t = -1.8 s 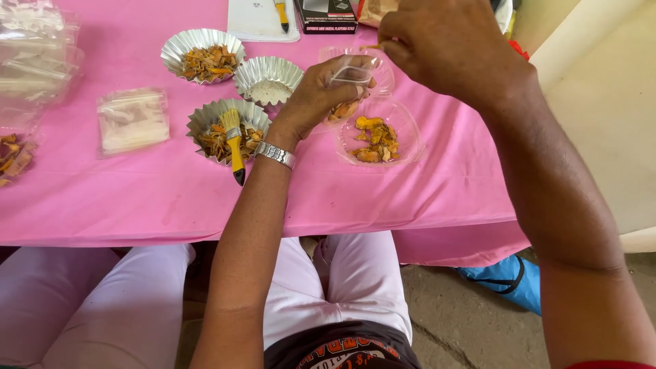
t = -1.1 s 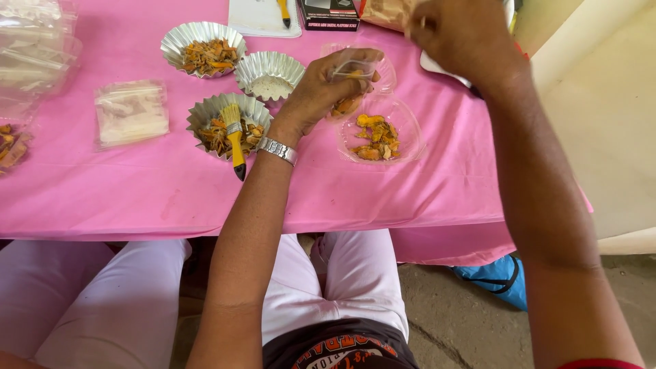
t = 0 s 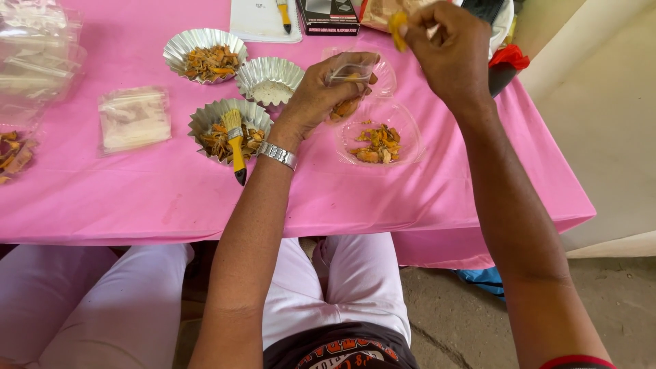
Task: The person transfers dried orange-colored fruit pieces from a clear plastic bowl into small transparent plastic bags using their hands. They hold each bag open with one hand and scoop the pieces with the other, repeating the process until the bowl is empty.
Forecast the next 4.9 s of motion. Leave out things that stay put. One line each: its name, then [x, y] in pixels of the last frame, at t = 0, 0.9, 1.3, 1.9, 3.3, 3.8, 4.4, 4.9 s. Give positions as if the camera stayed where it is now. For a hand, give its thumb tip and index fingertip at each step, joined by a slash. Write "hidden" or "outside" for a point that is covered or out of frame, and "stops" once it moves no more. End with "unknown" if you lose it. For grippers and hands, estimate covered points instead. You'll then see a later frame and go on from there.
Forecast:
knobbly dried orange fruit slice: [398, 31] [358, 71] [356, 80] [349, 79] [350, 79] hidden hidden hidden
left hand: [367, 84]/[375, 57] [367, 94]/[375, 68] [366, 94]/[376, 68] [367, 92]/[373, 75] [366, 94]/[377, 70] [365, 94]/[375, 74] [370, 93]/[376, 72] [373, 85]/[373, 77]
right hand: [406, 27]/[408, 34] [373, 62]/[364, 60] [375, 62]/[364, 60] [363, 75]/[358, 72] [359, 79]/[355, 79] [354, 77]/[356, 81] [354, 86]/[354, 91] [346, 91]/[350, 96]

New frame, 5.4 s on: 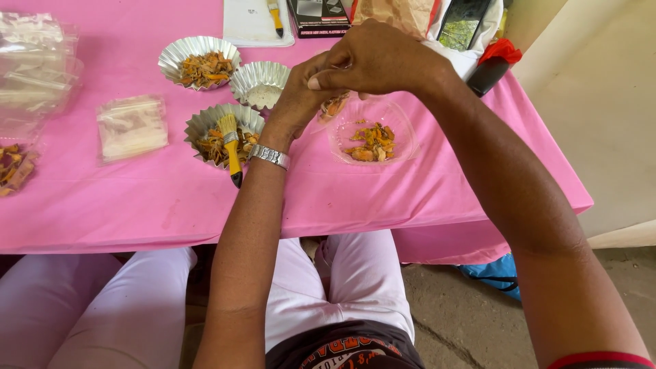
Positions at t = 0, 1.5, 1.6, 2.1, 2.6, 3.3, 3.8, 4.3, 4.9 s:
small clear zip bag: [332, 97] [335, 85] [333, 87] [343, 91] [344, 96] [346, 98] [346, 105] [342, 99] [339, 97]
small dried orange fruit piece: hidden hidden hidden [362, 57] [361, 78] hidden hidden hidden hidden
left hand: [351, 87]/[355, 60] [348, 84]/[357, 56] [348, 85]/[357, 56] [353, 97]/[363, 66] [356, 102]/[367, 75] [362, 99]/[370, 75] [367, 93]/[374, 95] [357, 81]/[372, 68] [361, 78]/[372, 71]
right hand: [313, 82]/[325, 86] [373, 131]/[370, 134] [374, 126]/[373, 129] [374, 43]/[371, 44] [366, 64]/[360, 64] [371, 87]/[369, 80] [370, 97]/[361, 92] [368, 88]/[352, 90] [357, 102]/[343, 94]

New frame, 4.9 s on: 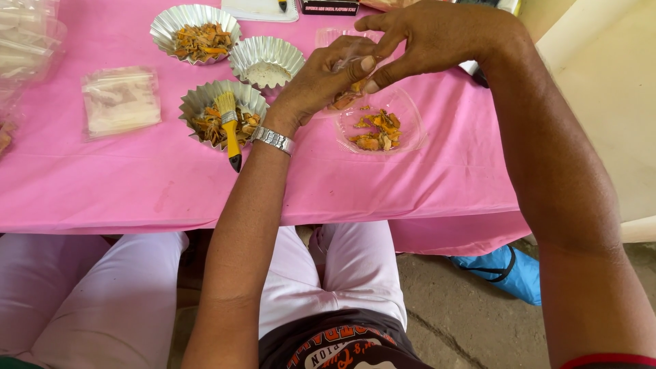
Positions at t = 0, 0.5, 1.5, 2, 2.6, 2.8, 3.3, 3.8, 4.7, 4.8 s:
small clear zip bag: [350, 80] [351, 81] [350, 78] [346, 74] [353, 76] [354, 75] [355, 77] [353, 68] stops
small dried orange fruit piece: hidden hidden hidden hidden hidden hidden hidden hidden [408, 38] [403, 14]
left hand: [375, 60]/[386, 53] [375, 60]/[381, 53] [362, 44]/[380, 63] [356, 37]/[367, 68] [370, 55]/[382, 69] [368, 54]/[377, 77] [374, 72]/[386, 48] [374, 80]/[379, 48] stops
right hand: [369, 86]/[353, 77] [367, 90]/[355, 79] [355, 96]/[348, 85] [352, 89]/[341, 62] [365, 81]/[365, 86] [370, 73]/[356, 65] [372, 61]/[373, 48] [381, 56]/[377, 32] [403, 47]/[405, 43] [401, 19]/[406, 14]

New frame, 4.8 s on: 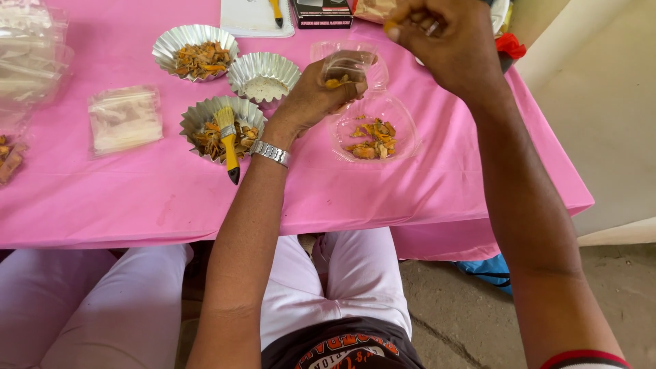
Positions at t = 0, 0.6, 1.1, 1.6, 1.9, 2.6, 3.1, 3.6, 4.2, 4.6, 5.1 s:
small clear zip bag: [344, 78] [346, 80] [346, 81] [346, 80] [349, 83] [350, 89] [350, 92] [352, 100] [343, 90] [344, 96] [349, 95]
small dried orange fruit piece: [390, 26] [361, 47] [358, 47] [360, 47] [365, 61] [357, 63] hidden hidden hidden hidden hidden
left hand: [368, 87]/[372, 62] [366, 89]/[372, 61] [364, 91]/[370, 62] [366, 89]/[372, 61] [372, 89]/[375, 67] [349, 66]/[374, 65] [349, 64]/[381, 78] [362, 73]/[362, 100] [349, 61]/[380, 71] [358, 71]/[371, 89] [364, 71]/[368, 91]
right hand: [388, 30]/[392, 26] [368, 42]/[365, 45] [368, 41]/[363, 44] [371, 42]/[366, 44] [386, 47]/[373, 56] [387, 55]/[375, 58] [368, 98]/[363, 101] [362, 115]/[368, 121] [363, 88]/[362, 95] [355, 111]/[353, 114] [361, 124]/[353, 124]

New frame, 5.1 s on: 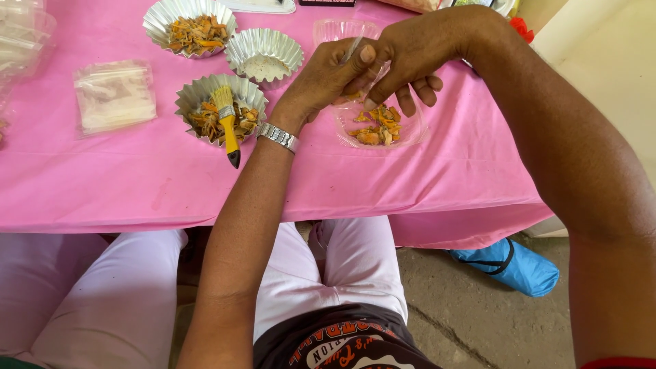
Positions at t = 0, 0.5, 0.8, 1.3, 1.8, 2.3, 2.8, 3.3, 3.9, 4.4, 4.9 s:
small clear zip bag: [357, 74] [359, 75] [356, 69] [351, 53] [357, 48] [354, 52] [366, 53] [362, 56] [356, 53] [349, 52] [349, 56]
small dried orange fruit piece: hidden hidden hidden hidden hidden hidden [407, 13] [378, 21] hidden hidden hidden
left hand: [375, 47]/[376, 70] [376, 52]/[390, 41] [372, 43]/[392, 41] [356, 23]/[370, 26] [367, 19]/[378, 23] [358, 16]/[370, 24] [375, 25]/[388, 29] [375, 36]/[387, 33] [365, 27]/[382, 25] [358, 22]/[369, 21] [360, 20]/[369, 22]
right hand: [369, 105]/[359, 105] [376, 74]/[368, 81] [376, 59]/[361, 54] [396, 109]/[384, 101] [402, 106]/[396, 108] [394, 98]/[391, 99] [423, 5]/outside [385, 5]/[380, 5] [409, 75]/[401, 64] [379, 107]/[381, 101] [389, 105]/[374, 91]

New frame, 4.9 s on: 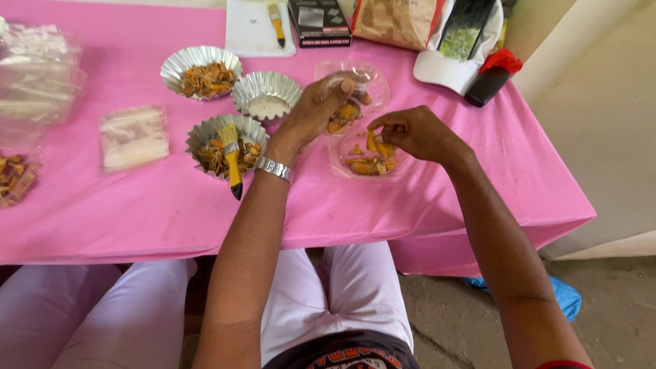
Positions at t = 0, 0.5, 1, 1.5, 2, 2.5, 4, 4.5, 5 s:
rounded dried orange fruit slice: hidden hidden hidden hidden [391, 99] [374, 69] hidden hidden hidden
broad dried orange fruit slice: [372, 140] [382, 139] [373, 134] [369, 137] [369, 137] [369, 137] [365, 134] [390, 56] [362, 56]
left hand: [351, 76]/[361, 73] [353, 84]/[368, 84] [352, 80]/[368, 85] [353, 81]/[366, 89] [353, 84]/[372, 83] [359, 91]/[379, 87] [343, 75]/[362, 76] [344, 78]/[369, 76] [344, 79]/[377, 84]
right hand: [385, 142]/[371, 130] [387, 130]/[377, 125] [380, 120]/[376, 121] [388, 156]/[370, 150] [397, 100]/[391, 96] [384, 58]/[380, 54] [370, 140]/[360, 133] [401, 53]/[396, 41] [375, 47]/[369, 42]

